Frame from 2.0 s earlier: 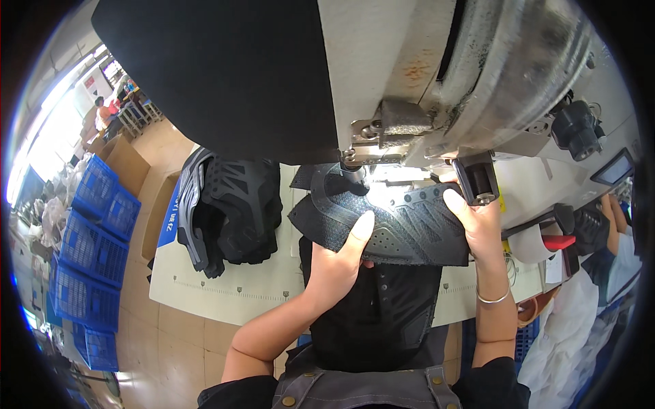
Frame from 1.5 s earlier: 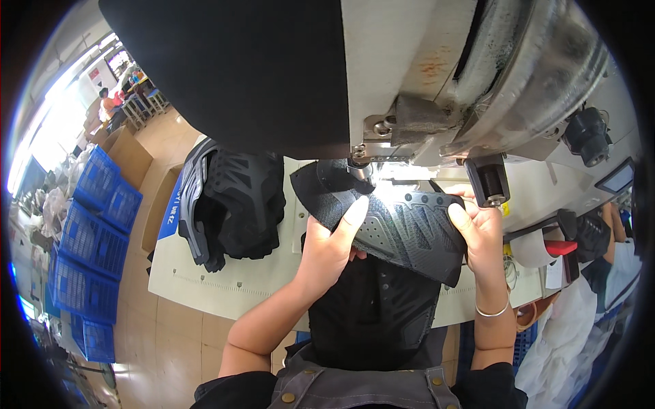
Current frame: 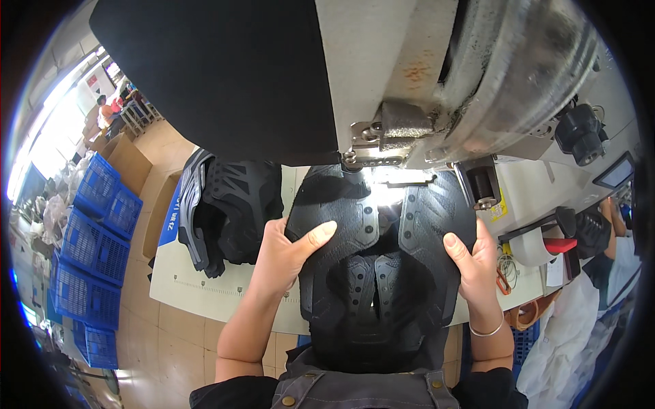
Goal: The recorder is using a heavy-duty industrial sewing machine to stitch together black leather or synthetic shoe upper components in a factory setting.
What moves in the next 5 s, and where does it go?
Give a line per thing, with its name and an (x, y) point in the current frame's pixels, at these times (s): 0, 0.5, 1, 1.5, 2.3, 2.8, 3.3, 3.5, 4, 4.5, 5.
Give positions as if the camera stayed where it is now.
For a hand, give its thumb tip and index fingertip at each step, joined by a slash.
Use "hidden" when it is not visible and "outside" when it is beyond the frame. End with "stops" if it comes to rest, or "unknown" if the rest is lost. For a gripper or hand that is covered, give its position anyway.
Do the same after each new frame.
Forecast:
black shoe upper: (358, 210) (347, 193) (253, 163) (228, 174) (232, 185) stops
black shoe upper: (375, 299) (375, 299) (375, 299) (375, 299) (382, 300) (374, 302) (372, 295) (375, 280) (385, 264) (387, 258) (388, 225)
left hand: (332, 228)/(333, 220) (332, 181)/(330, 179) (255, 145)/(260, 145) (186, 205)/(189, 205) (346, 299)/(315, 260) (331, 298)/(322, 307) (338, 282)/(360, 272) (339, 249)/(361, 236) (350, 230)/(368, 218) (357, 255)/(348, 228) (352, 213)/(346, 182)
right hand: (450, 234)/(447, 215) (448, 197)/(444, 178) (439, 150)/(432, 142) (426, 251)/(430, 226) (423, 291)/(421, 270) (443, 253)/(443, 231) (455, 226)/(436, 218) (462, 208)/(446, 200) (448, 237)/(449, 208) (448, 261)/(448, 234) (442, 224)/(438, 205)

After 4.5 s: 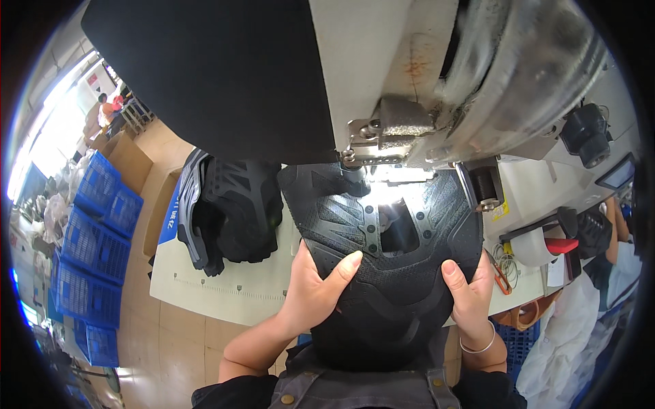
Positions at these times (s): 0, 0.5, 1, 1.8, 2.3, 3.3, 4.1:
black shoe upper: (387, 258) (388, 225) (389, 219) (375, 225) (384, 228) (384, 225) (370, 234)
left hand: (357, 255)/(348, 227) (352, 212)/(346, 181) (341, 192)/(344, 174) (373, 238)/(374, 226) (360, 223)/(361, 218) (354, 224)/(361, 237) (360, 261)/(368, 257)
right hand: (449, 261)/(449, 234) (443, 224)/(439, 205) (419, 231)/(409, 226) (461, 238)/(458, 220) (456, 208)/(455, 181) (454, 211)/(451, 189) (443, 203)/(450, 170)

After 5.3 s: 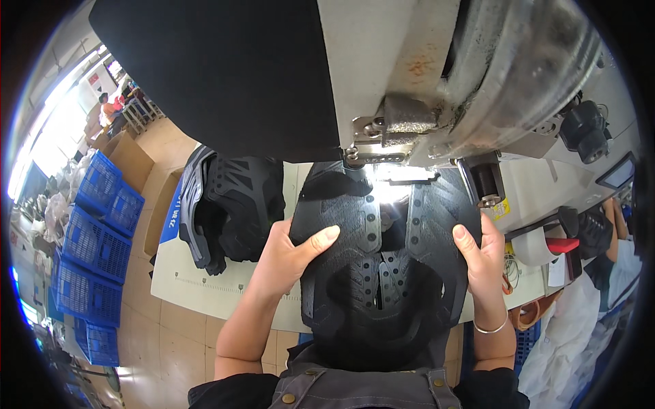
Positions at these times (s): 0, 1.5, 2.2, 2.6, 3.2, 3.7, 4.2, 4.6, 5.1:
black shoe upper: (366, 220) (210, 239) (280, 264) (248, 218) (234, 182) stops
black shoe upper: (379, 291) (379, 291) (379, 291) (383, 291) (390, 291) (379, 290) (383, 286) (387, 263) (387, 262)
left hand: (335, 228)/(339, 225) (172, 334)/(189, 285) (218, 318)/(242, 272) (190, 258)/(208, 227) (171, 171)/(154, 159) (351, 289)/(312, 237) (343, 267)/(368, 257) (348, 226)/(368, 217) (349, 227)/(365, 221)
right hand: (457, 227)/(452, 214) (359, 301)/(361, 217) (355, 316)/(356, 267) (345, 298)/(341, 249) (433, 251)/(442, 228) (422, 270)/(429, 251) (446, 250)/(441, 226) (452, 226)/(446, 206) (447, 251)/(447, 223)

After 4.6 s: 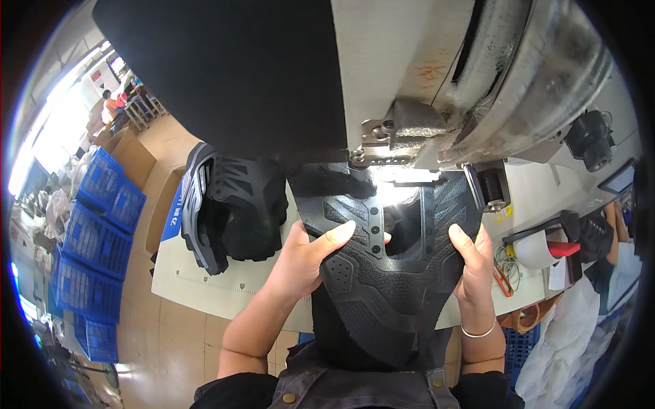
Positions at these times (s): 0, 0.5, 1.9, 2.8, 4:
black shoe upper: (389, 264) (390, 262) (392, 217) (386, 224) (392, 224)
left hand: (351, 227)/(372, 218) (352, 228)/(368, 222) (353, 178)/(351, 160) (390, 277)/(396, 261) (366, 206)/(367, 201)
right hand: (455, 228)/(449, 207) (449, 252)/(450, 224) (443, 207)/(441, 196) (415, 256)/(407, 255) (457, 209)/(455, 185)

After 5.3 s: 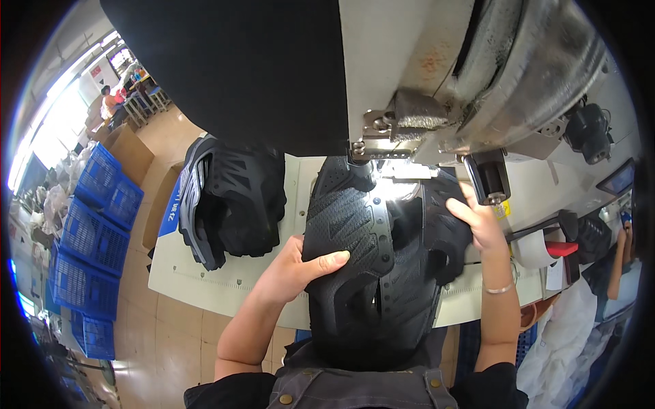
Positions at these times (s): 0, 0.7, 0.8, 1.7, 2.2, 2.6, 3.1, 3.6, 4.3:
black shoe upper: (366, 230) (364, 206) (354, 198) (207, 130) (235, 173) stops
black shoe upper: (384, 312) (384, 312) (384, 312) (384, 312) (384, 312) (380, 293) (379, 297) (370, 280) (394, 256)
left hand: (344, 254)/(351, 243) (331, 201)/(321, 192) (332, 190)/(315, 183) (211, 136)/(214, 138) (209, 218)/(183, 197) (351, 300)/(323, 240) (331, 306)/(318, 307) (338, 257)/(345, 239) (352, 227)/(357, 216)
right hand: (450, 205)/(441, 185) (457, 198)/(450, 188) (455, 185)/(450, 174) (449, 171)/(444, 166) (424, 243)/(431, 231) (420, 264)/(429, 246) (447, 268)/(438, 253) (454, 223)/(440, 212) (450, 246)/(450, 219)

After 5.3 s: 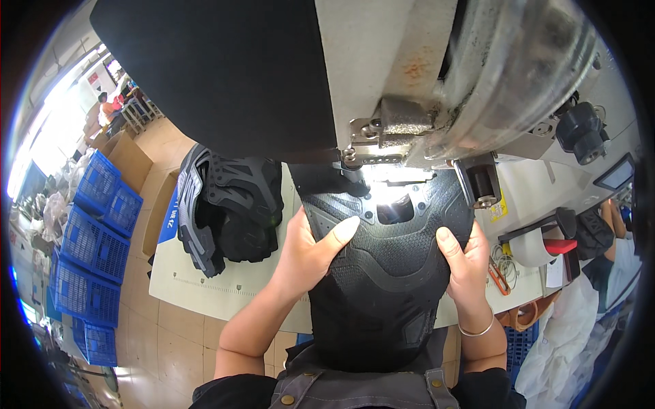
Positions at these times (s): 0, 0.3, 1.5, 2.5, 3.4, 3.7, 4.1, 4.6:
black shoe upper: (389, 233) (389, 217) (380, 223) (386, 230) (388, 236) (366, 239) (365, 242) (360, 216)
left hand: (353, 222)/(352, 201) (352, 197)/(351, 181) (384, 242)/(388, 241) (357, 219)/(360, 216) (357, 234)/(366, 252) (377, 283)/(381, 271) (333, 259)/(340, 250) (328, 222)/(331, 219)
right hand: (442, 232)/(439, 213) (441, 207)/(437, 196) (416, 280)/(398, 291) (452, 200)/(448, 182) (443, 233)/(441, 212) (426, 271)/(423, 245) (433, 256)/(434, 219) (453, 240)/(453, 221)

